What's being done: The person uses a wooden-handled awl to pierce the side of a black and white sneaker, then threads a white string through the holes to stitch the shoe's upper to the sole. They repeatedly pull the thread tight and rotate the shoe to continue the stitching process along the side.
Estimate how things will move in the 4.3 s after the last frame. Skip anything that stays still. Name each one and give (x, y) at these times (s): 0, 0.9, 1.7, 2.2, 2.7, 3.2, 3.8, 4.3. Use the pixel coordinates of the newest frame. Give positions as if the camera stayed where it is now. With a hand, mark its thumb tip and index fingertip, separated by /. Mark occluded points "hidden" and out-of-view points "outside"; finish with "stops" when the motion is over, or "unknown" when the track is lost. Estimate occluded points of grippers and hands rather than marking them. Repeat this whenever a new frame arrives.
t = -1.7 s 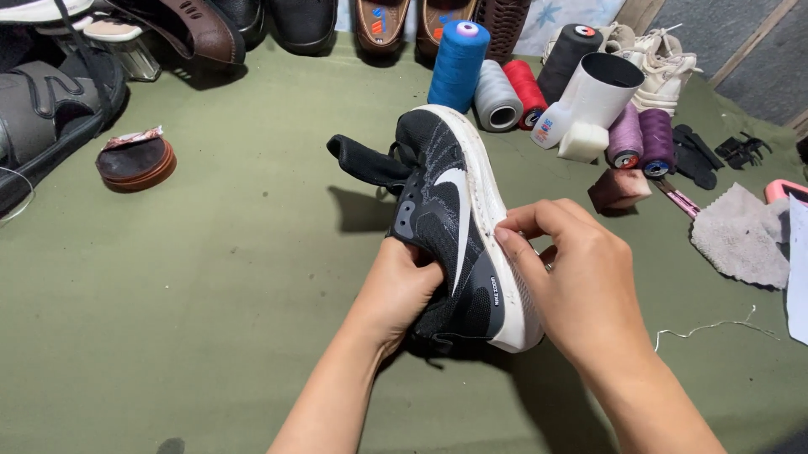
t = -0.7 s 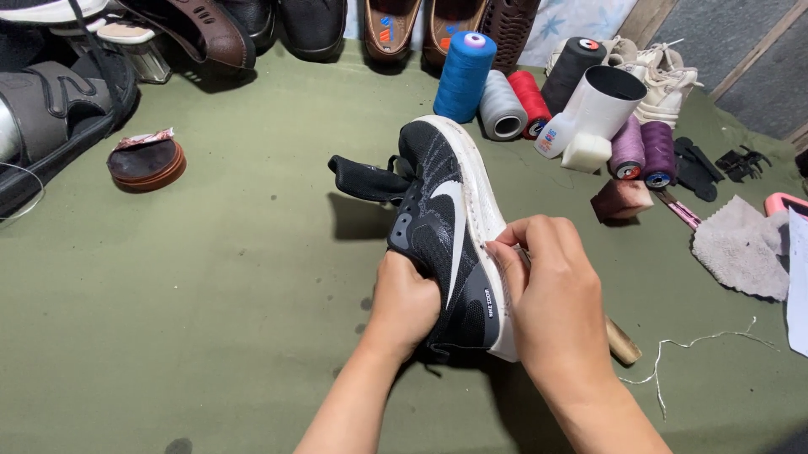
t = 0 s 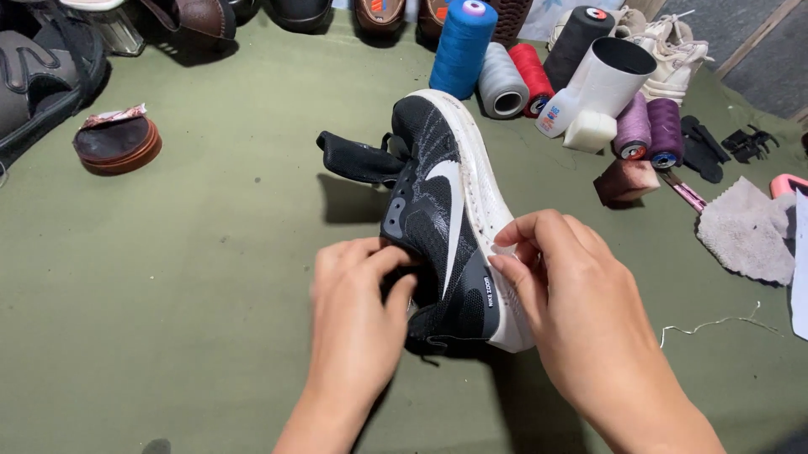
black and white sneaker: (448, 221) (446, 225) (449, 225) (457, 224) (464, 221) (465, 220) (456, 226) (450, 225)
white stitching thread: (500, 250) hidden hidden (502, 229) (505, 212) (515, 221) (515, 250) (515, 249)
left hand: (403, 280)/(416, 263) (451, 271)/(468, 241) (456, 297)/(488, 282) (451, 285)/(478, 268) (403, 257)/(418, 246) (394, 251)/(408, 238) (456, 268)/(472, 240) (456, 264)/(468, 235)
right hand: (504, 258)/(505, 254) (509, 265)/(505, 265) (516, 260)/(512, 264) (523, 235)/(521, 240) (527, 200)/(533, 207) (510, 228)/(506, 228) (531, 269)/(523, 280) (542, 267)/(536, 284)

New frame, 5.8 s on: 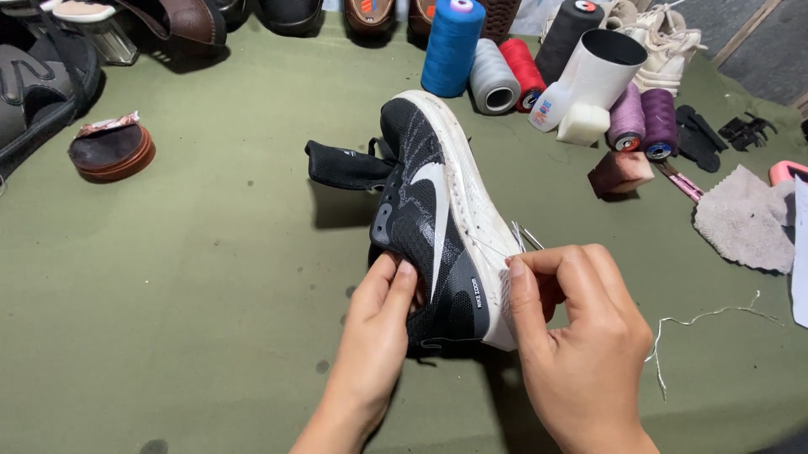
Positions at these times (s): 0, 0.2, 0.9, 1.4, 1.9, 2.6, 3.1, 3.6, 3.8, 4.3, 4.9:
black and white sneaker: (436, 223) (437, 221) (429, 213) (437, 222) (439, 222) (439, 220) (443, 224) stops
wooden-handled awl: (533, 240) (533, 240) (533, 240) (578, 281) (570, 306) (536, 326) (525, 326) (507, 330) (504, 326) (493, 322) (507, 320)
white stitching thread: (497, 251) (501, 248) (456, 334) (472, 325) stops
left hand: (409, 266)/(422, 286) (464, 285)/(423, 280) (383, 248)/(337, 243) (397, 264)/(389, 238) (420, 280)/(386, 257) (420, 288)/(388, 249) (424, 295)/(384, 263) (433, 307)/(404, 267) (432, 303)/(403, 264) (425, 285)/(385, 267) (428, 290)/(379, 276)
right hand: (526, 265)/(518, 284) (525, 263)/(518, 284) (460, 385)/(449, 366) (580, 310)/(574, 271) (569, 312)/(561, 295) (520, 333)/(524, 310) (508, 332)/(514, 311) (512, 333)/(498, 335) (511, 331)/(503, 339) (491, 328)/(492, 338) (513, 322)/(496, 329)

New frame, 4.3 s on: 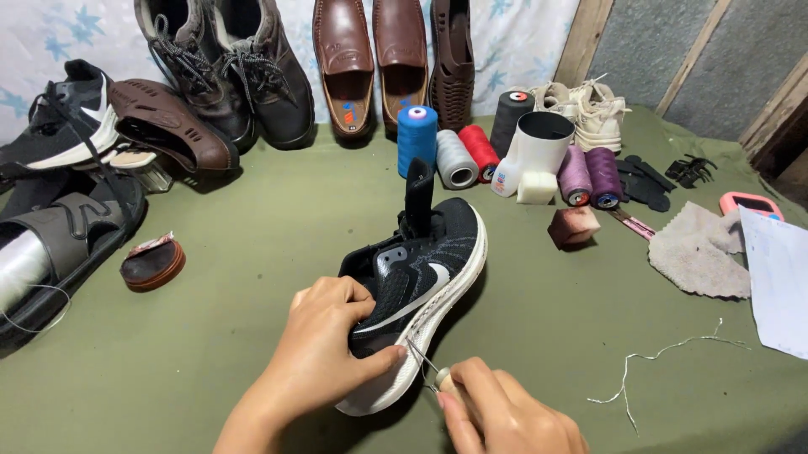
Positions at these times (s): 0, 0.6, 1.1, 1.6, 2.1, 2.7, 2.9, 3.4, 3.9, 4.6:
wooden-handled awl: (446, 381) (436, 378) (423, 373) (421, 363) (438, 372) (435, 369) (440, 376) (432, 365) (445, 384) (435, 396)
left hand: (402, 353)/(367, 340) (405, 356)/(361, 349) (399, 348)/(353, 337) (400, 350)/(346, 336) (401, 347)/(361, 332) (403, 354)/(366, 334) (404, 353)/(368, 332) (405, 359)/(370, 333) (407, 369)/(361, 343) (403, 365)/(349, 345)
right hand: (459, 386)/(461, 395) (460, 379)/(448, 386) (442, 386)/(448, 400) (462, 379)/(452, 392) (442, 388)/(459, 382) (442, 388)/(457, 378) (439, 387)/(459, 387) (443, 392)/(450, 377) (458, 419)/(432, 366) (444, 413)/(428, 365)

